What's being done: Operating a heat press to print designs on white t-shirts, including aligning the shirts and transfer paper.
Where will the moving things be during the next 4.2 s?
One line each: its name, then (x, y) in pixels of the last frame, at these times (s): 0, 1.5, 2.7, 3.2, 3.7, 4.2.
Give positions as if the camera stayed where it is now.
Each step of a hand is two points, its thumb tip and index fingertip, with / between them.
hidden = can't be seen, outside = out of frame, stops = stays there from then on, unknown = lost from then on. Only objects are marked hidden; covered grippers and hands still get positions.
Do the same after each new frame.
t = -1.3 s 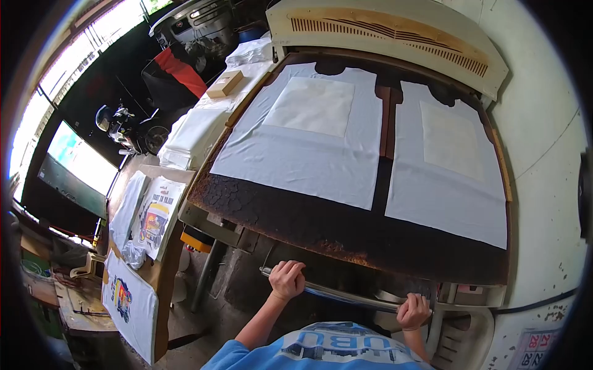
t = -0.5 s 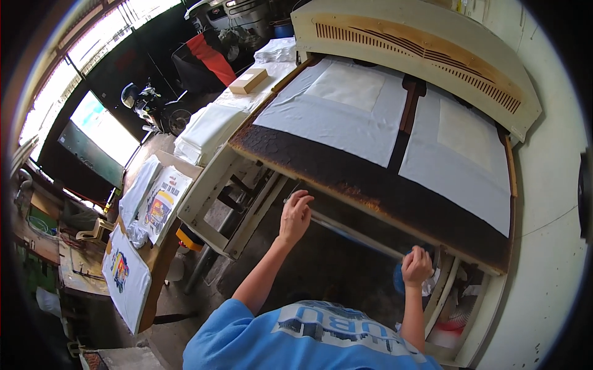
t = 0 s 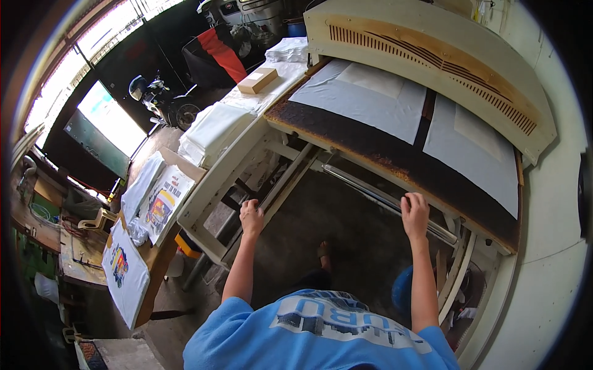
dark sliding heat press tray with metal handle: (408, 141) (398, 100) (410, 98) stops
left hand: (260, 208)/(257, 200) (279, 227)/(265, 224) (278, 227)/(261, 224) (281, 226)/(264, 223) (284, 228)/(265, 225) (255, 199)/(240, 194)
right hand: (406, 198)/(409, 196) (427, 119)/(437, 122) (429, 115)/(437, 114) (429, 114)/(437, 113) (427, 111)/(435, 110) (329, 132)/(320, 128)

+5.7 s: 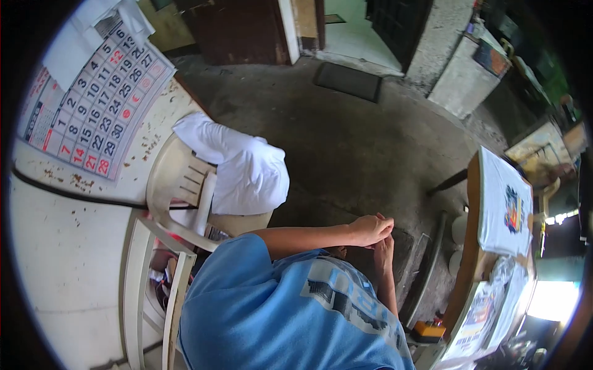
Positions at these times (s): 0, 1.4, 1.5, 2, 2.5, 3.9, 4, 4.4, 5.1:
plain white t-shirt: (239, 166) (239, 166) (220, 144) (221, 143) (235, 140) (228, 108) stops
left hand: (390, 230)/(387, 228) (191, 138)/(195, 139) (189, 138)/(192, 142) (201, 143)/(202, 146) (232, 114)/(227, 118) (221, 131)/(226, 137) (215, 133)/(221, 140) (176, 122)/(180, 131) (192, 119)/(190, 128)
right hand: (379, 229)/(377, 217) (260, 120)/(257, 124) (262, 109)/(259, 113) (251, 73)/(249, 76) (276, 128)/(268, 132) (277, 50)/(277, 51) (275, 50)/(275, 51) (245, 56)/(244, 58) (204, 50)/(203, 51)

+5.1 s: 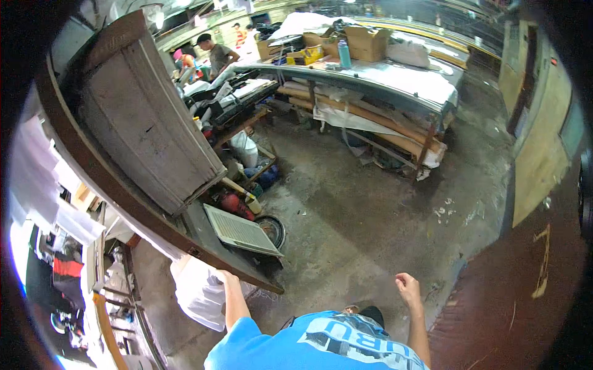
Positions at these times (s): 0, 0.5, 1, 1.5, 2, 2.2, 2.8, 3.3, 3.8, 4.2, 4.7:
left hand: (215, 255)/(223, 251) (335, 266)/(341, 270) (388, 283)/(403, 288) (379, 289)/(388, 288) (355, 302)/(365, 302) (325, 318)/(337, 315) outside/(263, 369) outside (181, 367)/(186, 363) (165, 362)/(169, 359) (139, 362)/(142, 358)
right hand: (396, 282)/(396, 278) (378, 291)/(375, 273) (394, 304)/(391, 296) (384, 316)/(382, 307) (359, 327)/(358, 318) (334, 341)/(333, 331) outside outside outside outside/(176, 368) outside/(150, 368)

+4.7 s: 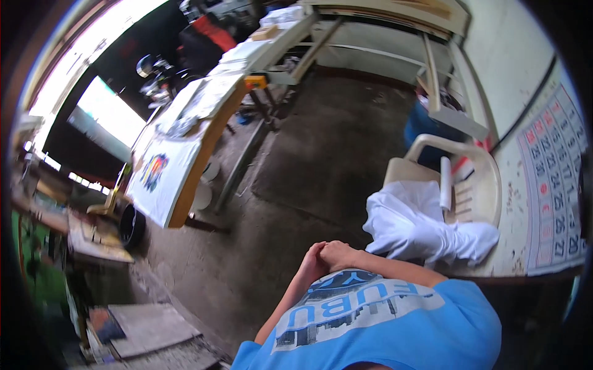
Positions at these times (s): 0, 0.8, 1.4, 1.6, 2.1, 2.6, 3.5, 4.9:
colorful printed transfer paper: (211, 97) (211, 97) (211, 97) (211, 97) (211, 97) (210, 96) (207, 90) (223, 106)
left hand: (326, 242)/(340, 243) (321, 151)/(328, 155) (240, 123)/(240, 122) (221, 112)/(219, 111) (203, 105)/(203, 106) (214, 112)/(215, 109) (206, 101)/(204, 104) (205, 124)/(203, 131)
right hand: (328, 269)/(329, 259) (319, 172)/(317, 167) (285, 79)/(285, 78) (279, 72)/(283, 74) (283, 71)/(288, 76) stops

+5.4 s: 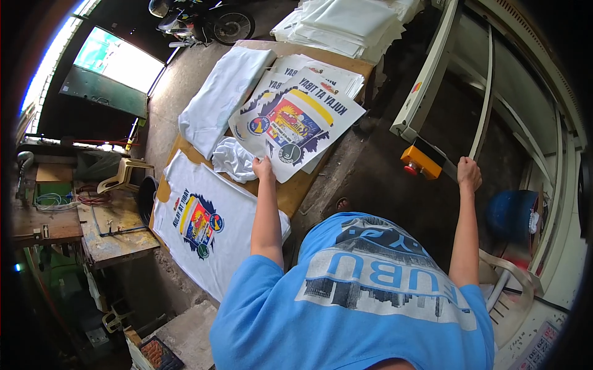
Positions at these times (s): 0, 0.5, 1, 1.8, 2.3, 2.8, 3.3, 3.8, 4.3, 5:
colorful printed transfer paper: (295, 122) (300, 121) (300, 121) (300, 121) (300, 121) (297, 119) (298, 111) stops
crumpled white rag: (233, 159) (233, 159) (230, 158) (256, 151) (248, 150) (249, 150) (248, 152) (239, 160) stops
left hand: (266, 156)/(259, 154) (255, 160)/(239, 167) (213, 168)/(213, 172) (251, 159)/(265, 160) (243, 158)/(254, 157) (284, 165)/(281, 167) (277, 166)/(270, 157) (270, 179)/(257, 171) (265, 168)/(249, 160) (279, 170)/(264, 164)

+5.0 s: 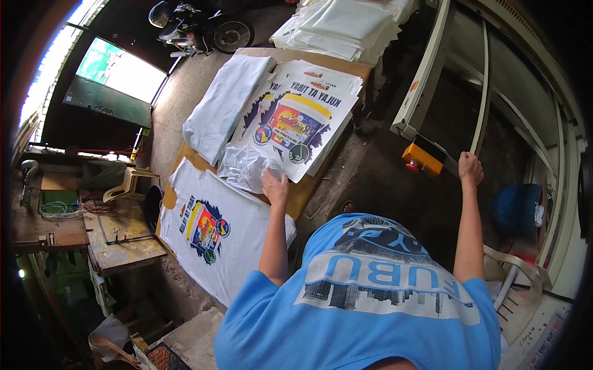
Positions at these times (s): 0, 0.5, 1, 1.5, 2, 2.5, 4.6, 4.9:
left hand: (283, 175)/(268, 170) (318, 167)/(313, 154) (412, 149)/(421, 141) (485, 157)/(477, 151) (474, 143)/(454, 137) (461, 141)/(455, 140) (465, 152)/(459, 150) (466, 151)/(459, 150)
right hand: (466, 152)/(466, 160) (465, 149)/(464, 154) (468, 145)/(466, 150) (476, 170)/(478, 163) (536, 253)/(542, 252) (484, 267)/(481, 264) (472, 235)/(473, 233) (471, 239)/(472, 236)

